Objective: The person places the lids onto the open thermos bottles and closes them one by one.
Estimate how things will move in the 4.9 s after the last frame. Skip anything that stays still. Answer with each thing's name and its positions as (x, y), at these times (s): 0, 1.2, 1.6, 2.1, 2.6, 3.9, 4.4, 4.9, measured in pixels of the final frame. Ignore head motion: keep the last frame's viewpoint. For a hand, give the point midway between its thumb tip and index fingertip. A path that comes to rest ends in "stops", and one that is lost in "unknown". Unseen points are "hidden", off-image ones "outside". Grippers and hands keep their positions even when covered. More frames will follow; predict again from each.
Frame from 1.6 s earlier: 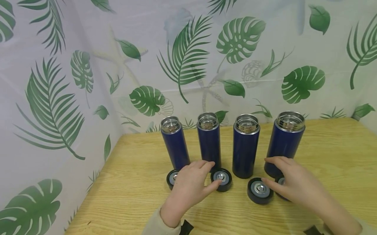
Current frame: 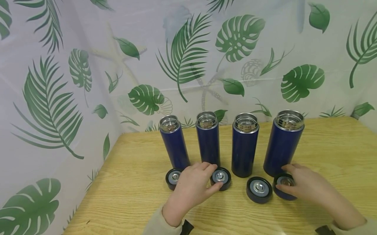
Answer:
blue thermos lid: (286, 187) (284, 187) (284, 186) (284, 186) (290, 183) (331, 142) (333, 131) (334, 126)
left hand: (223, 171) (247, 156) (269, 149) (283, 145) (284, 136) (282, 132) stops
right hand: (277, 174) (280, 178) (281, 179) (282, 178) (288, 175) (323, 137) (324, 126) (328, 122)

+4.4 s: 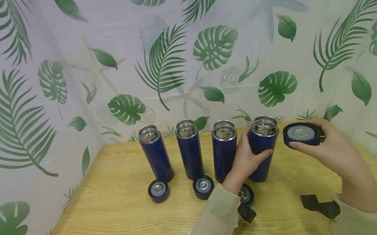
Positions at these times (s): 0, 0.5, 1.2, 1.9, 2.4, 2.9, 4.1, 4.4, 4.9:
blue thermos lid: (302, 136) (303, 131) (303, 132) (300, 126) (293, 122) (278, 124) (270, 130) stops
blue thermos bottle: (262, 149) (263, 151) (267, 155) (266, 157) stops
left hand: (261, 136) (261, 136) (264, 142) stops
right hand: (296, 130) (299, 126) (297, 127) (293, 121) (286, 121) (273, 121) (264, 126) stops

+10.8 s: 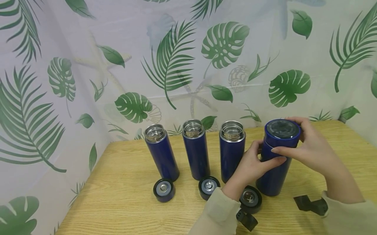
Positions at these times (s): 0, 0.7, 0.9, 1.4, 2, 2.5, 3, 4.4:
right hand: (278, 133) (281, 131) (280, 132) (281, 132) (277, 132) (281, 131) (279, 131) (284, 127)

